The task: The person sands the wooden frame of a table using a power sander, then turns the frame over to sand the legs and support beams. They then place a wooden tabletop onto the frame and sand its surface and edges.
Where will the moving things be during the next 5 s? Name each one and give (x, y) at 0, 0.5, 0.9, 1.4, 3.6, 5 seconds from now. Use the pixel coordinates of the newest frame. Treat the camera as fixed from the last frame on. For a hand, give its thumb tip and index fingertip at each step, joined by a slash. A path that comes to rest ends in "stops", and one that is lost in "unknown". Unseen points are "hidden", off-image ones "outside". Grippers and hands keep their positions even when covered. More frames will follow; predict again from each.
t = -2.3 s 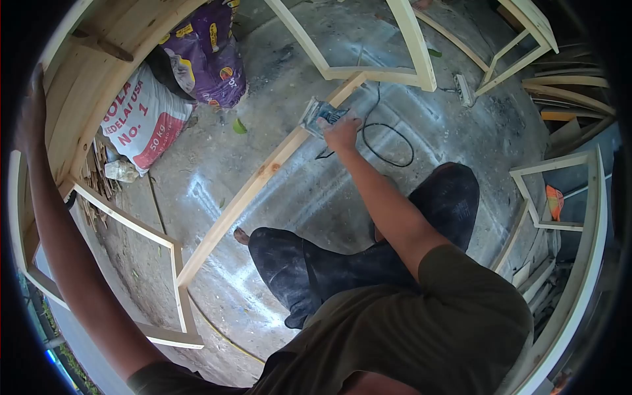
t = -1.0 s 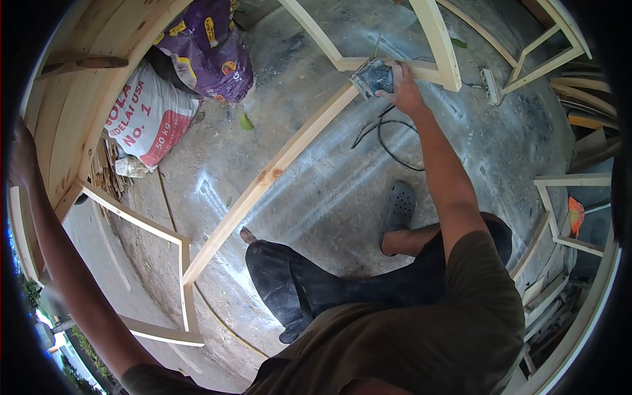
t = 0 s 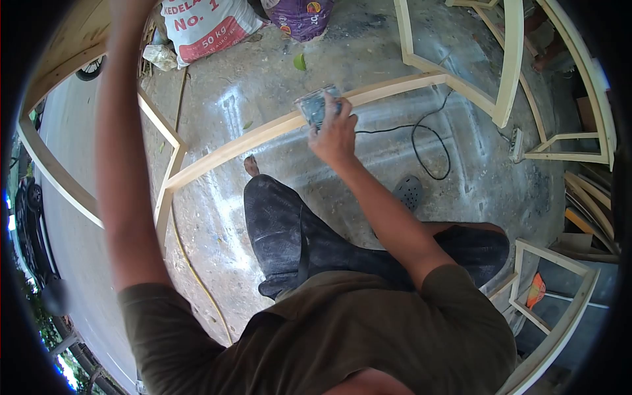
blue corded power sander: (402, 92) (374, 101) (251, 154) (195, 175) (329, 106) (270, 124)

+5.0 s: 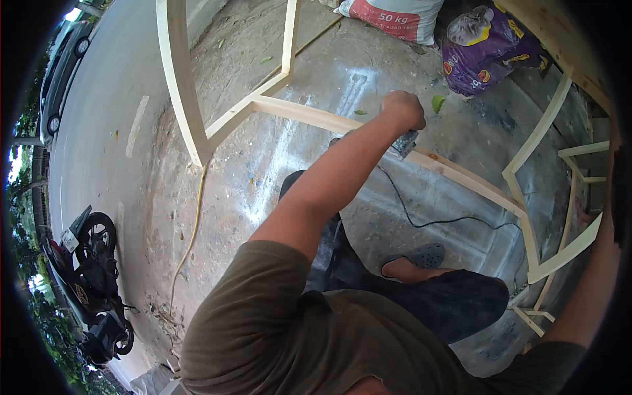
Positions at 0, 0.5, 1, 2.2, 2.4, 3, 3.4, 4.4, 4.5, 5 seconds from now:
blue corded power sander: (404, 141) hidden hidden (493, 177) (523, 200) (509, 186) (526, 196) (481, 167) (505, 183) (503, 185)

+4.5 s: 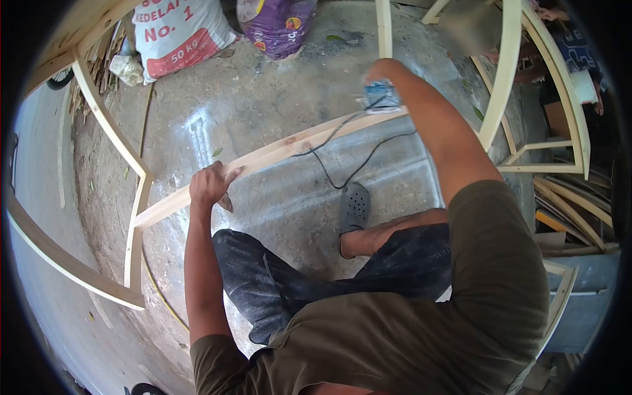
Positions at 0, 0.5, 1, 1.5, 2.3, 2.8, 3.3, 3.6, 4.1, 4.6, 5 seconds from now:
blue corded power sander: (380, 95) (380, 99) (193, 192) (132, 218) (114, 245) (113, 265) (113, 251) (130, 182) (119, 223) (131, 180) (134, 183)
left hand: (241, 172)/(219, 175) (225, 169)/(218, 172) (81, 273)/(73, 276) (58, 264)/(76, 258) (58, 267)/(71, 259) stops
right hand: (368, 86)/(373, 82) (378, 89)/(382, 70) (191, 197)/(184, 160) (120, 219)/(110, 192) (108, 248)/(94, 231) (111, 269)/(91, 253) (111, 247)/(93, 233) (129, 183)/(116, 171) (119, 222)/(101, 213) (125, 182)/(113, 171) (120, 181)/(130, 172)

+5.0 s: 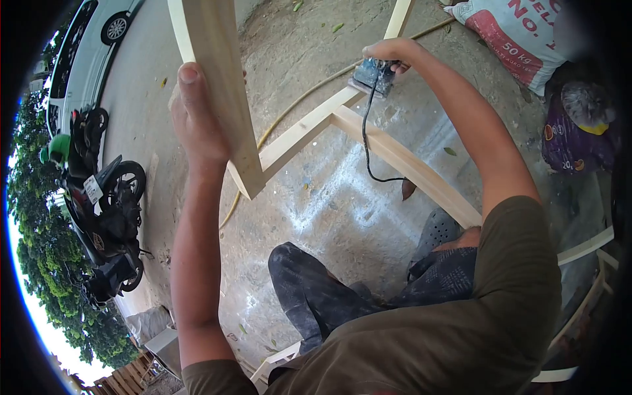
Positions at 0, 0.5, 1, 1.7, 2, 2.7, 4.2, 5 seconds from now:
blue corded power sander: (373, 75) (373, 70) (369, 69) (365, 69) (329, 88) (307, 171) (267, 187) hidden
left hand: (182, 69)/(223, 67) (182, 69)/(221, 66) (185, 68)/(218, 69) (182, 68)/(223, 69) (186, 67)/(224, 76) (195, 60)/(240, 75) (174, 57)/(239, 65) (221, 93)/(215, 58)
right hand: (364, 55)/(381, 61) (364, 49)/(381, 54) (359, 51)/(380, 52) (359, 58)/(372, 41) (331, 79)/(331, 45) (309, 193)/(344, 172) (261, 212)/(317, 175) unknown

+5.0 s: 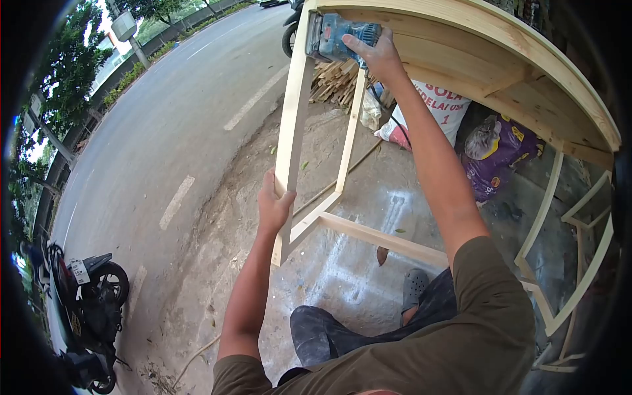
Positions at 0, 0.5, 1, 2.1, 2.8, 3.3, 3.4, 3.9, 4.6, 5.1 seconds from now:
blue corded power sander: (341, 39) (303, 231) (313, 200) (274, 43) outside (313, 0) (292, 2) (241, 112) (250, 131) (267, 253)
left hand: (292, 184)/(282, 170) (268, 157)/(303, 165) (278, 164)/(299, 166) (274, 183)/(283, 201) (275, 184)/(283, 198) (276, 185)/(283, 199) (275, 185)/(281, 199) (273, 184)/(283, 197) (243, 203)/(268, 204) (228, 273)/(237, 257)
right hand: (343, 40)/(370, 32) (303, 249)/(331, 219) (312, 212)/(340, 191) (256, 36)/(243, 16) outside outside (291, 0)/outside (259, 115)/(223, 94) (257, 134)/(221, 116) (259, 276)/(249, 264)

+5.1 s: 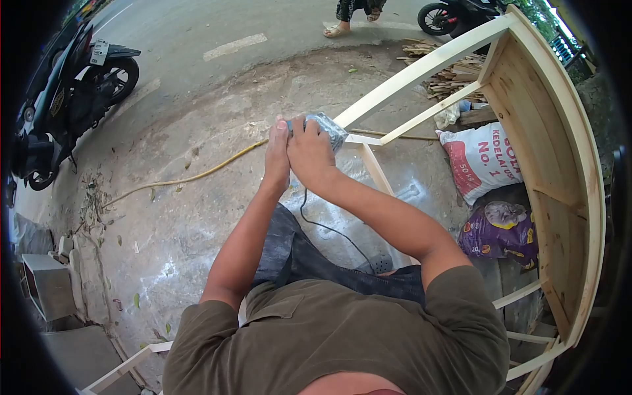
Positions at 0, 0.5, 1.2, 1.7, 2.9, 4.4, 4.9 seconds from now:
blue corded power sander: (324, 131) (356, 84) (326, 120) (408, 56) (578, 123) (550, 70) (519, 26)
left hand: (283, 119)/(294, 114) (335, 67)/(342, 69) (284, 115)/(297, 113) (348, 67)/(339, 60) (426, 85)/(420, 57) (439, 75)/(422, 67) (438, 74)/(424, 64)
right hand: (300, 144)/(299, 128) (344, 100)/(349, 87) (297, 133)/(291, 110) (383, 51)/(382, 24) unknown

